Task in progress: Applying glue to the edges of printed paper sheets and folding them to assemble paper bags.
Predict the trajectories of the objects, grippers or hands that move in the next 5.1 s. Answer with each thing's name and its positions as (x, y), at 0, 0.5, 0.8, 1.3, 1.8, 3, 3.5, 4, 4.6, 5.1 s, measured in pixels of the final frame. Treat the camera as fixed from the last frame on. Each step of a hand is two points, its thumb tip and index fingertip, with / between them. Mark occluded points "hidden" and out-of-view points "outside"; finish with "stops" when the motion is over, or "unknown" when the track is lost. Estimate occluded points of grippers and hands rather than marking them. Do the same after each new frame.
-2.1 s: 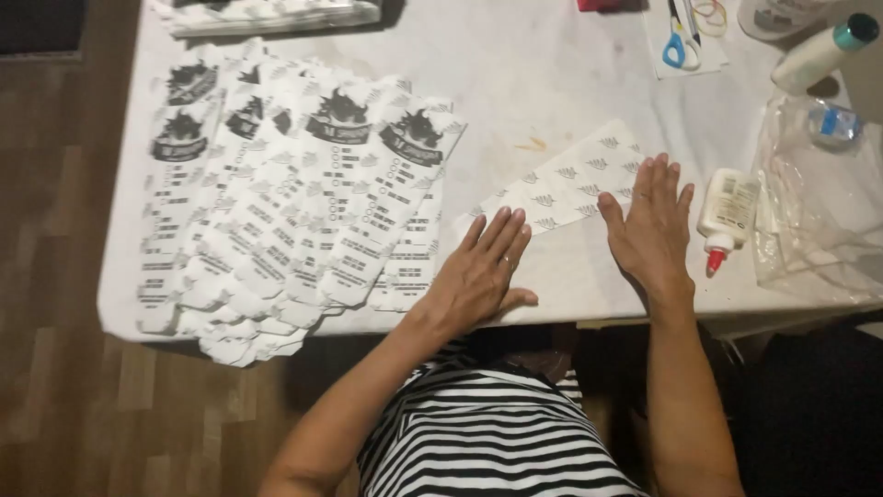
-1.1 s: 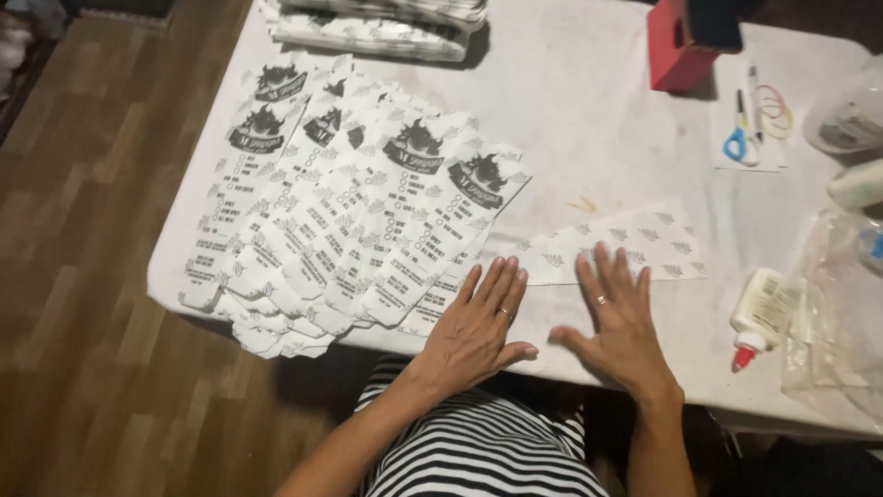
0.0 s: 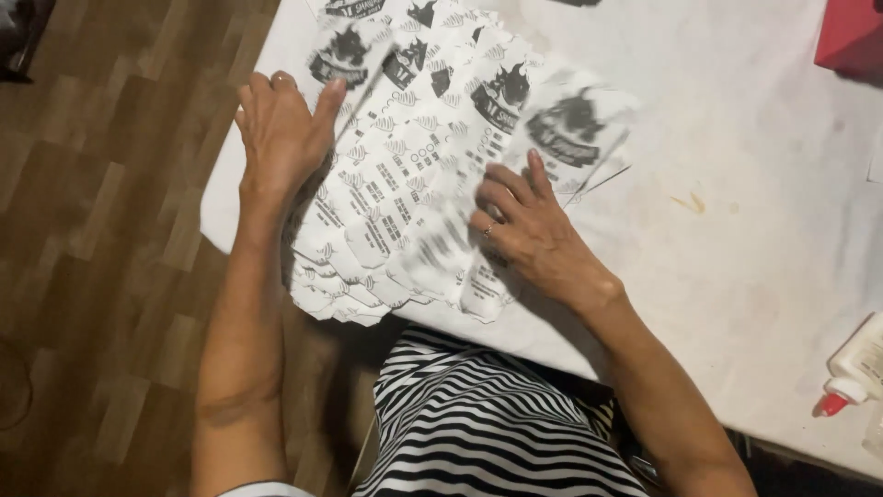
stack of printed paper bags: (407, 173) (426, 163) (402, 159) (393, 163) (395, 199) (490, 243) (505, 259) (374, 164) (451, 173) (466, 193)
printed white paper bag: (517, 186) (503, 158) (456, 153) (437, 148) hidden hidden hidden hidden hidden hidden
left hand: (338, 79)/(289, 85) (381, 78)/(327, 75) (351, 63)/(289, 100) (390, 103)/(339, 97) (404, 165)/(371, 123) (499, 221)/(453, 233) (542, 261)/(500, 213) (396, 136)/(367, 39) (447, 137)/(425, 104) (605, 226)/(587, 172)
right hand: (495, 226)/(481, 221) (460, 218)/(520, 160) (437, 202)/(502, 140) (436, 194)/(505, 144) (436, 257)/(490, 192) (543, 309)/(591, 235) (547, 309)/(580, 241) (626, 286)/(634, 242) (644, 299)/(640, 270) (644, 298)/(649, 264)

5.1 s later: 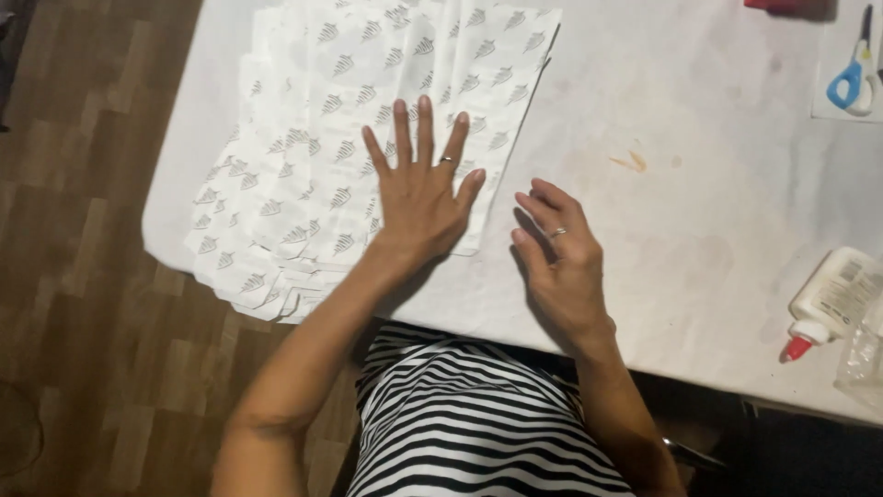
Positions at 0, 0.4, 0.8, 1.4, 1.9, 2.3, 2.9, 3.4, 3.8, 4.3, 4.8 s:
printed white paper bag: (494, 110) (612, 139) (630, 141) (632, 143) (632, 143) (647, 119) (759, 161) (758, 174) stops
printed white paper bag: hidden (537, 121) (537, 121) (537, 121) (537, 121) (537, 121) (645, 134) (641, 151) (640, 151) (642, 153) (642, 158)
left hand: (483, 168)/(463, 117) (527, 187)/(530, 142) (590, 260)/(594, 239) (596, 245)/(591, 238) (583, 236)/(592, 234) (578, 234)/(588, 221) (629, 253)/(631, 217) (594, 280)/(594, 269) (597, 271)/(589, 267) (595, 283)/(592, 277) (603, 292)/(597, 279)
right hand: (514, 231)/(515, 196) (565, 262)/(583, 216) (596, 265)/(607, 251) (607, 250)/(615, 254) (619, 243)/(621, 242) (595, 252)/(602, 224) (652, 266)/(658, 247) (603, 280)/(609, 272) (600, 281)/(607, 278) (596, 286)/(606, 258) (605, 292)/(614, 274)

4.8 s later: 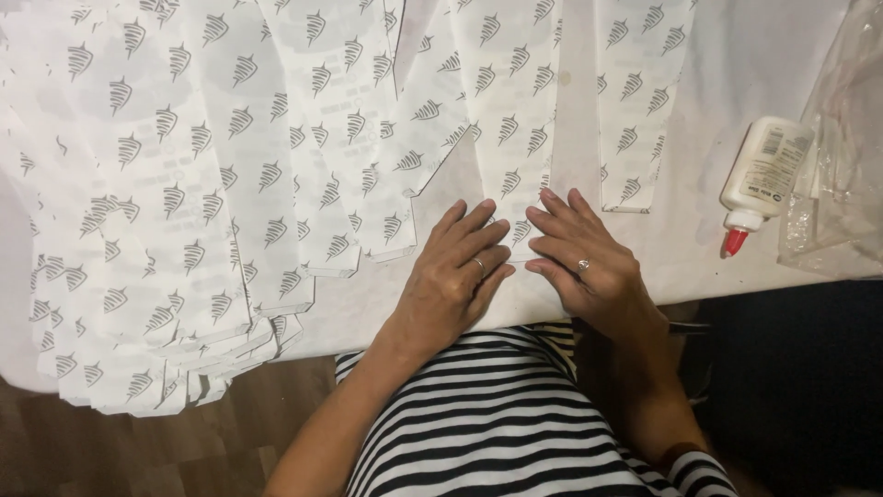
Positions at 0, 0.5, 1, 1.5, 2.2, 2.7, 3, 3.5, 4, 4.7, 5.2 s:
printed white paper bag: (637, 83) (637, 83) (637, 83) (637, 83) (637, 83) (637, 83) (637, 83) (670, 59) (697, 60) (694, 62) (691, 64)
printed white paper bag: (510, 105) (512, 105) (511, 101) (568, 68) (576, 88) (576, 88) (576, 88) (585, 72) (615, 69) (619, 69) (611, 70)
printed white paper bag: (428, 116) (428, 116) (428, 116) (479, 49) (494, 78) (494, 85) (502, 91) (513, 66) (535, 63) (530, 62) (522, 68)
left hand: (518, 266)/(509, 252) (511, 246)/(505, 248) (485, 214)/(482, 207) (493, 206)/(485, 168) (503, 232)/(495, 203) (498, 223)/(492, 214) (492, 215)/(497, 208) (477, 226)/(522, 196) (508, 226)/(548, 195) (588, 232)/(609, 192) (591, 227)/(596, 174)
right hand: (521, 263)/(525, 241) (520, 248)/(536, 249) (539, 240)/(522, 226) (546, 205)/(543, 174) (502, 228)/(505, 203) (505, 220)/(515, 221) (516, 216)/(521, 216) (617, 194)/(616, 163) (653, 183)/(651, 149) (649, 192)/(663, 163) (625, 191)/(633, 160)

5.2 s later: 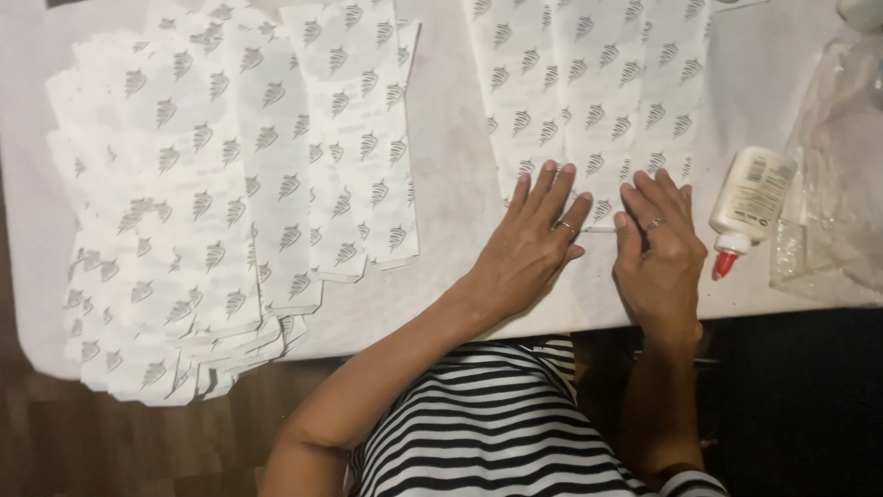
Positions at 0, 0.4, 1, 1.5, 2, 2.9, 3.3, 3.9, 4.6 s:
printed white paper bag: (521, 99) (533, 119) stops
printed white paper bag: (359, 127) (353, 124) (455, 110) (461, 119) (464, 122) (463, 117) (469, 117) (475, 123) (475, 123)
printed white paper bag: hidden hidden (348, 141) (348, 141) (348, 141) (371, 121) (399, 117) (399, 126) (398, 126)
left hand: (586, 246)/(590, 196) (384, 226)/(387, 175) (483, 217)/(467, 183) (471, 249)/(464, 228) (466, 232)/(458, 229) (409, 225)/(413, 176) (419, 191)/(426, 140) (425, 255)/(417, 231) (414, 235)/(407, 228)
right hand: (618, 213)/(625, 185) (603, 216)/(610, 192) (522, 232)/(523, 205) (481, 250)/(484, 236) (479, 237)/(491, 237) (490, 238)/(474, 222) (491, 238)/(473, 221) (425, 259)/(429, 239) (421, 241)/(433, 239)

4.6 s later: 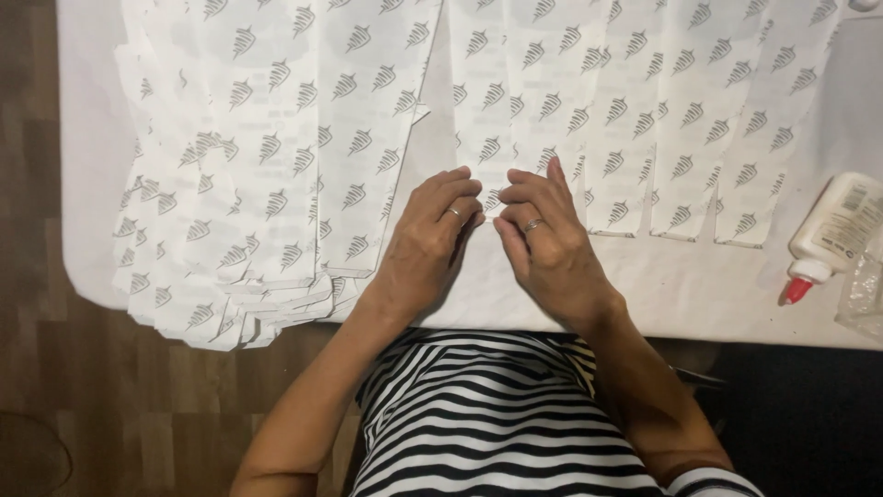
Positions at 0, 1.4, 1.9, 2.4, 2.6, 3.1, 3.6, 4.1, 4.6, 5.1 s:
white glue bottle with red tip: (836, 229) (836, 229) (836, 229) (836, 229) (836, 229) (836, 229) (836, 229) (844, 240) (841, 266) (854, 273)
printed white paper bag: (483, 94) (503, 93) stops
printed white paper bag: (367, 127) (433, 92) (426, 95) (427, 94) (429, 96) (440, 87) (444, 72) stops
left hand: (487, 212)/(479, 204) (415, 215)/(418, 200) (411, 224)/(411, 205) (410, 221)/(408, 203) (413, 211)/(408, 202) (415, 208)/(415, 196) (435, 219)/(458, 198) (728, 222)/(733, 225) (714, 251)/(716, 234) (718, 263)/(710, 237)
right hand: (492, 219)/(504, 219) (458, 220)/(457, 209) (420, 229)/(429, 212) (420, 221)/(430, 215) (422, 212)/(435, 212) (433, 207)/(439, 201) (687, 183)/(714, 168) (836, 252)/(866, 237) (823, 263)/(882, 264) (843, 269)/outside

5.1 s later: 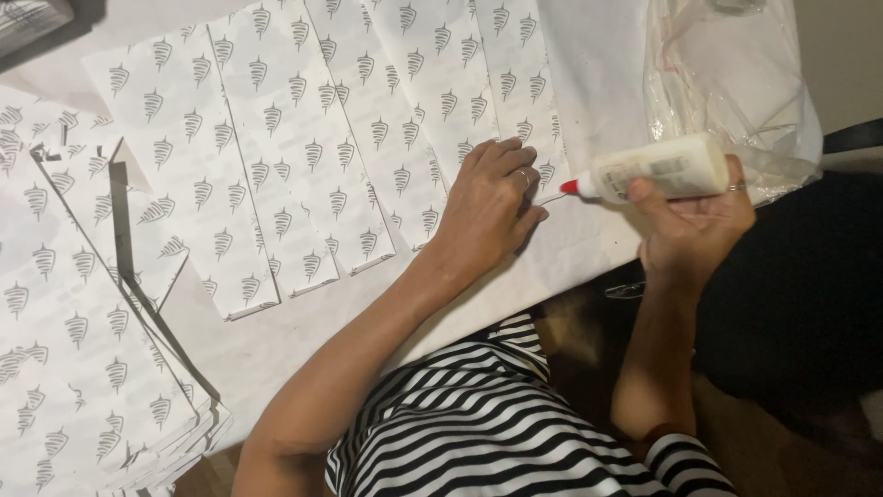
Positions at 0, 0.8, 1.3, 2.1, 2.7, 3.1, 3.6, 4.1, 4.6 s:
white glue bottle with red tip: (655, 171) (657, 170) (682, 179) (585, 187) (594, 184) (543, 192) (519, 203) (506, 207) (514, 204)
left hand: (545, 216)/(525, 197) (523, 178)/(534, 178) (486, 171)/(483, 191) (484, 225)/(468, 203) (462, 201)/(467, 202) (418, 247)/(411, 239) (425, 251)/(410, 237) (405, 230)/(409, 232) (346, 253)/(347, 254)
right hand: (634, 177)/(673, 164) (641, 171)/(683, 157) (664, 184)/(706, 156) (541, 201)/(594, 179) (563, 195)/(616, 174) (511, 210)/(557, 183) (474, 229)/(518, 200) (470, 229)/(509, 204) (484, 221)/(519, 194)

